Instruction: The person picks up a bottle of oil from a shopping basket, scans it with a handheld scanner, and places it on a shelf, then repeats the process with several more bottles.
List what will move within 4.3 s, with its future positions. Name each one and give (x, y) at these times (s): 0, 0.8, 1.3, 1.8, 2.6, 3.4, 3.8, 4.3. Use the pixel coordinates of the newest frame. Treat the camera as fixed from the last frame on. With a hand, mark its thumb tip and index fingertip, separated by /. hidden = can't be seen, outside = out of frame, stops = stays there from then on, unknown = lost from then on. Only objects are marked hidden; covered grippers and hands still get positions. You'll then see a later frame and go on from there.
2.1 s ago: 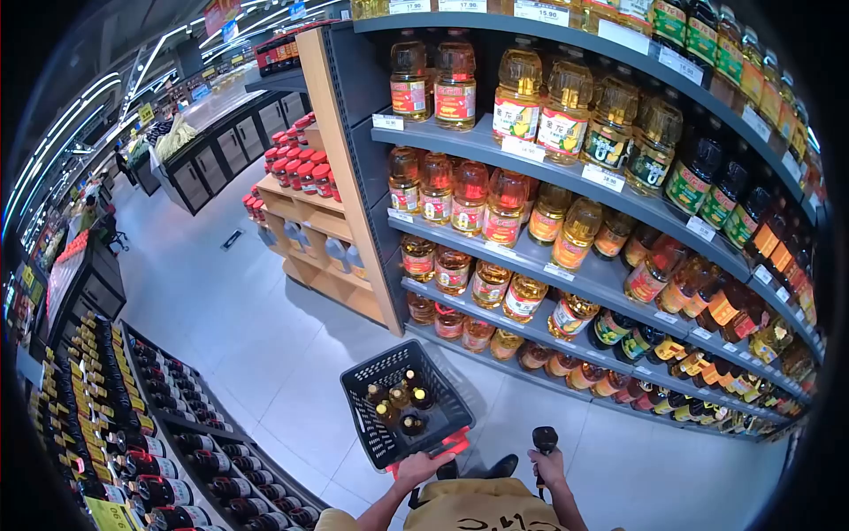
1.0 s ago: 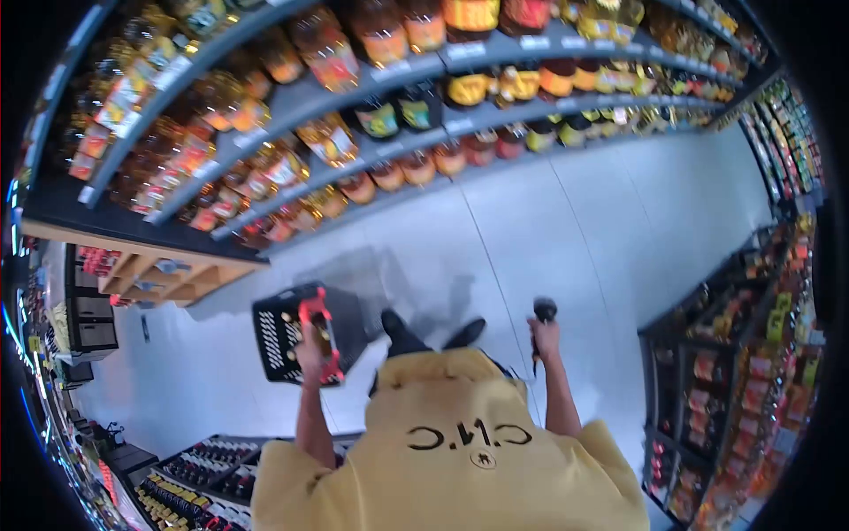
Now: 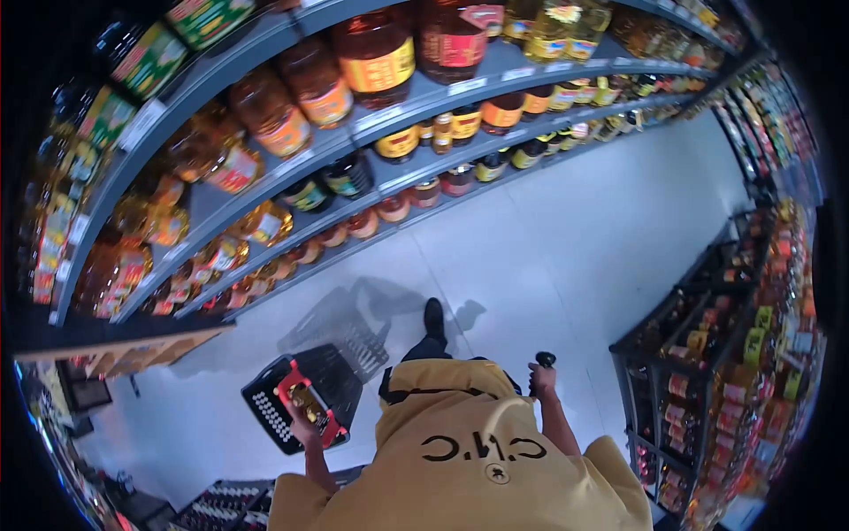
black shopping basket with red handle: (302, 397) (349, 378) (399, 354) (413, 341) (462, 286) (507, 275) (507, 281) (526, 259)
black handheld barcode scanner: (545, 361) (574, 338) (594, 333) (620, 324) (642, 255) (651, 256) (645, 248) (643, 251)
left hand: (292, 403)/(305, 409) (313, 370)/(331, 374) (357, 333)/(379, 356) (391, 314)/(410, 335) (466, 285)/(460, 309) (510, 270)/(502, 284) (511, 272)/(505, 286) (531, 250)/(528, 265)
right hand: (530, 364)/(534, 371) (559, 343)/(564, 347) (582, 338)/(585, 342) (610, 327)/(613, 331) (632, 258)/(635, 261) (642, 262)/(646, 264) (638, 254)/(640, 257) (636, 256)/(638, 260)

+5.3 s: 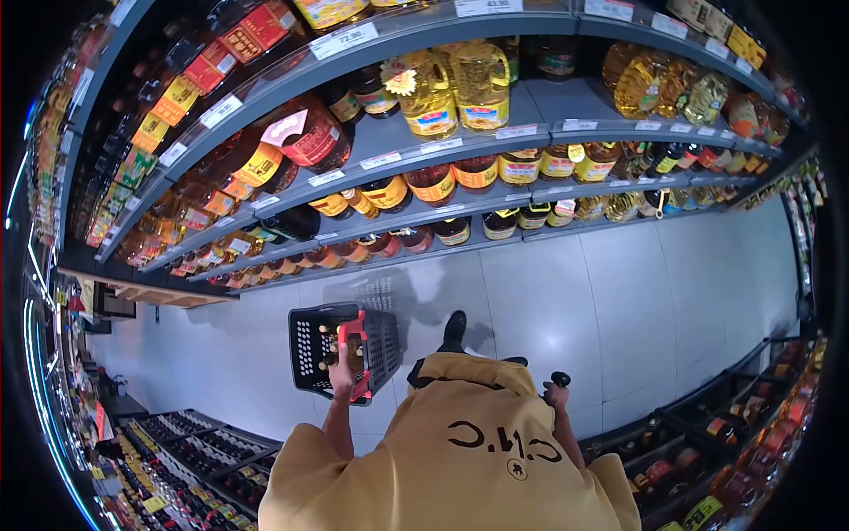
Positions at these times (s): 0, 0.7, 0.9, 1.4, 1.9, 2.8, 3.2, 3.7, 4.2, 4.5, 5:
black shopping basket with red handle: (342, 350) (326, 350) (324, 347) (325, 344) (313, 345) (337, 356) (356, 353) (380, 334) (407, 337) (445, 348) (508, 345)
black handheld barcode scanner: (560, 380) (559, 364) (555, 365) (550, 359) (545, 351) (571, 367) (584, 370) (593, 355) (616, 356) (641, 358) (662, 372)
left hand: (341, 346)/(347, 358) (343, 345)/(351, 359) (341, 345)/(351, 355) (342, 346)/(353, 361) (345, 347)/(356, 369) (376, 349)/(385, 369) (390, 350)/(401, 369) (412, 338)/(418, 350) (430, 340)/(429, 353) (458, 337)/(450, 356) (521, 318)/(509, 332)
right hand: (544, 381)/(547, 386) (544, 371)/(548, 376) (541, 371)/(544, 378) (535, 367)/(539, 373) (530, 363)/(535, 364) (555, 376)/(560, 379) (570, 378)/(575, 380) (579, 360)/(581, 366) (601, 360)/(603, 364) (628, 362)/(630, 367) (650, 375)/(651, 380)

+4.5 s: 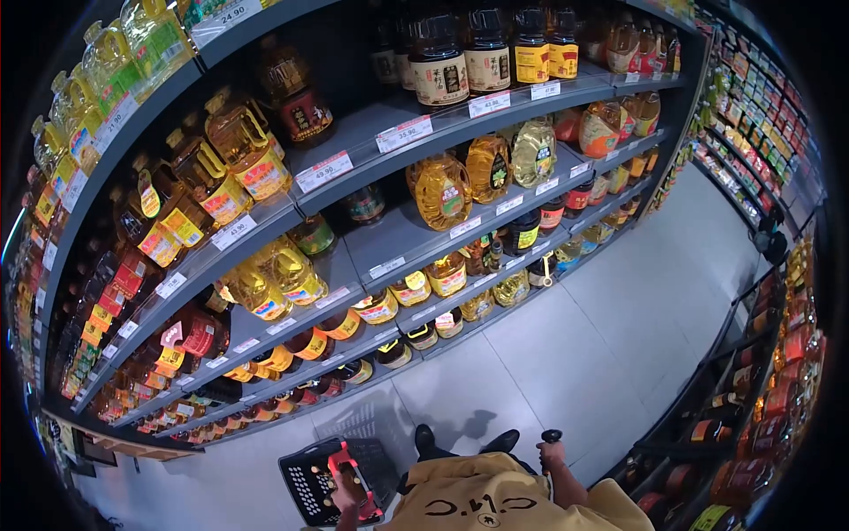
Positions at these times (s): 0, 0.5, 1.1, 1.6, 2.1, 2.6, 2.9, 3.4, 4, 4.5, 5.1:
black shopping basket with red handle: (334, 481) (371, 473) (399, 440) (415, 418) (442, 415) (468, 405) (468, 410) (456, 414) (454, 410) (461, 401) (470, 398)
black handheld barcode scanner: (550, 437) (588, 436) (601, 403) (601, 356) (622, 348) (645, 340) (636, 349) (628, 309) (617, 286) (609, 281) (616, 273)
left hand: (337, 472)/(346, 485) (374, 452)/(383, 460) (413, 395)/(415, 412) (428, 361)/(428, 383) (450, 361)/(451, 383) (477, 371)/(477, 393) (477, 377)/(477, 402) (476, 382)/(484, 403) (480, 374)/(496, 395) (480, 375)/(497, 391) (484, 392)/(466, 389)
right hand: (537, 446)/(540, 449) (574, 443)/(577, 448) (589, 409)/(591, 413) (592, 363)/(596, 366) (614, 357)/(617, 360) (637, 351)/(640, 353) (629, 350)/(624, 354) (622, 317)/(620, 317) (613, 302)/(617, 301) (607, 293)/(609, 293) (615, 284)/(618, 284)

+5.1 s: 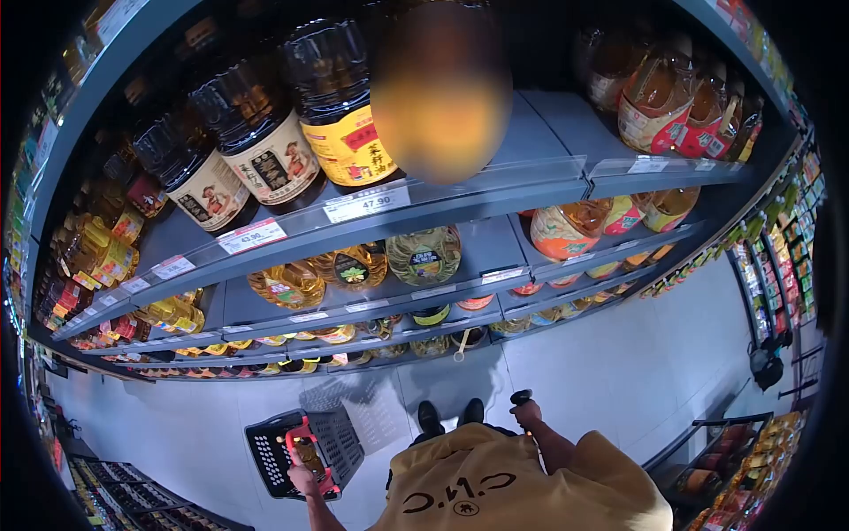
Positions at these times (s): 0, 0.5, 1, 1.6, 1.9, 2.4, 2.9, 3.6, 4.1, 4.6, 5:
black handheld barcode scanner: (521, 398) (527, 395) (512, 401) (449, 408) (398, 452) (377, 477) (386, 467) (335, 483) (302, 463) (315, 458) (310, 449)
left hand: (303, 460)/(290, 450) (292, 452)/(303, 464) (293, 458)/(301, 469) (293, 458)/(302, 468) (291, 463)/(306, 468) (289, 456)/(304, 464) (280, 435)/(294, 441) (295, 470)/(302, 468) (303, 467)/(305, 470) (330, 435)/(325, 441) (326, 434)/(331, 444)
right hand: (510, 412)/(518, 409) (517, 409)/(523, 408) (505, 414)/(512, 415) (449, 422)/(456, 418) (401, 467)/(405, 455) (377, 493)/(386, 479) (385, 483)/(394, 470) (335, 494)/(342, 482) (297, 472)/(305, 464) (308, 466)/(318, 463) (304, 457)/(310, 457)

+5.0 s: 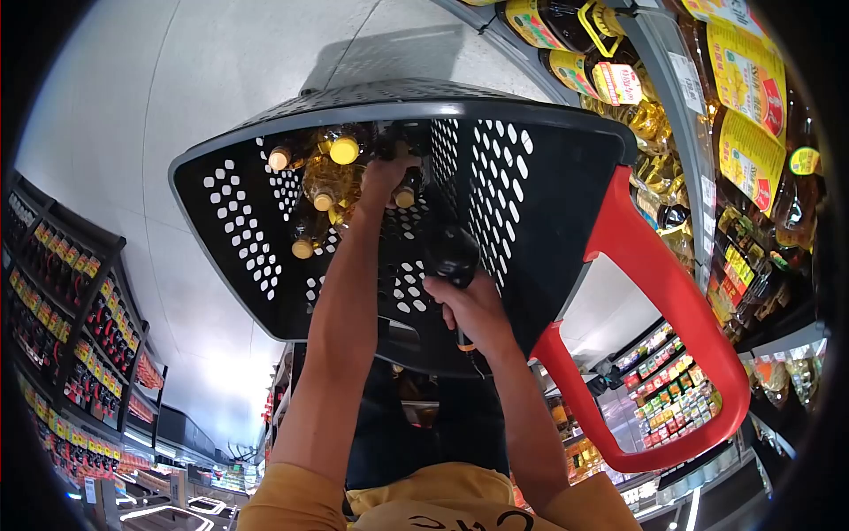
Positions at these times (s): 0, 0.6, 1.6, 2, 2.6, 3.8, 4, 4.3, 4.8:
black handheld barcode scanner: (452, 259) (450, 241) (431, 139) (427, 140) (435, 136) (520, 355) outside outside hidden
oil bottle with yellow label and gold cap: (402, 166) (407, 161) (397, 148) (395, 151) (403, 148) (382, 329) (373, 497) outside outside
left hand: (417, 156)/(392, 167) (380, 160)/(398, 150) (386, 160)/(405, 144) (387, 162)/(408, 150) (411, 179)/(405, 170) (400, 369)/(397, 360) (399, 503)/(394, 504) outside outside
right hand: (427, 283)/(435, 282) (423, 265)/(432, 262) (408, 161)/(428, 150) (404, 162)/(422, 151) (411, 156)/(425, 162) (466, 380)/(481, 369) outside/(488, 522) outside outside

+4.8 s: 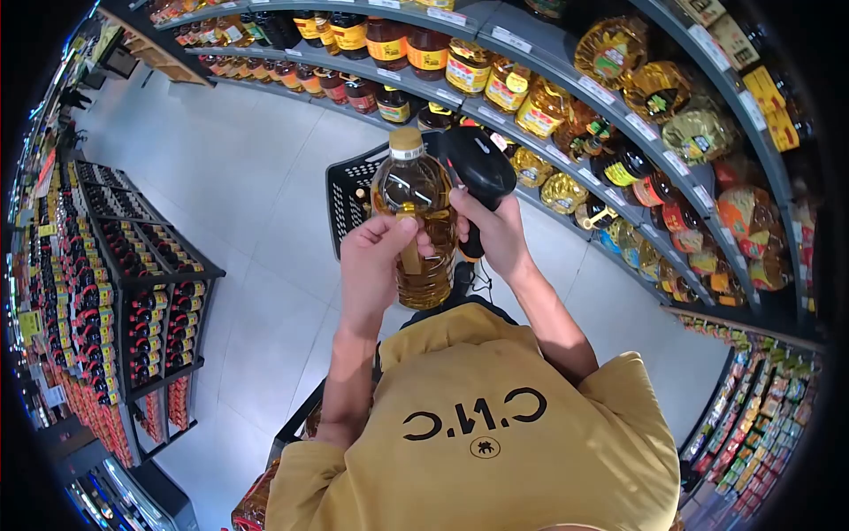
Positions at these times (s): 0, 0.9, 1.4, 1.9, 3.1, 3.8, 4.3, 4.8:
black handheld barcode scanner: (478, 170) (659, 190) (680, 197) (664, 205) (627, 263) (629, 297) (615, 311) (613, 315)
oil bottle with yellow label and gold cap: (414, 220) (598, 252) (632, 247) (621, 227) (532, 298) (533, 350) (518, 357) (512, 355)
left hand: (410, 220)/(416, 227) (599, 235)/(597, 237) (627, 230)/(629, 238) (610, 206)/(619, 221) (454, 269)/(462, 265) (463, 360)/(444, 359) (467, 369)/(453, 368) (462, 367)/(449, 369)
right hand: (455, 194)/(455, 196) (637, 213)/(630, 212) (661, 220)/(653, 218) (642, 233)/(637, 228) (613, 299)/(613, 244) (602, 336)/(608, 289) (586, 341)/(590, 305) (582, 343)/(587, 307)

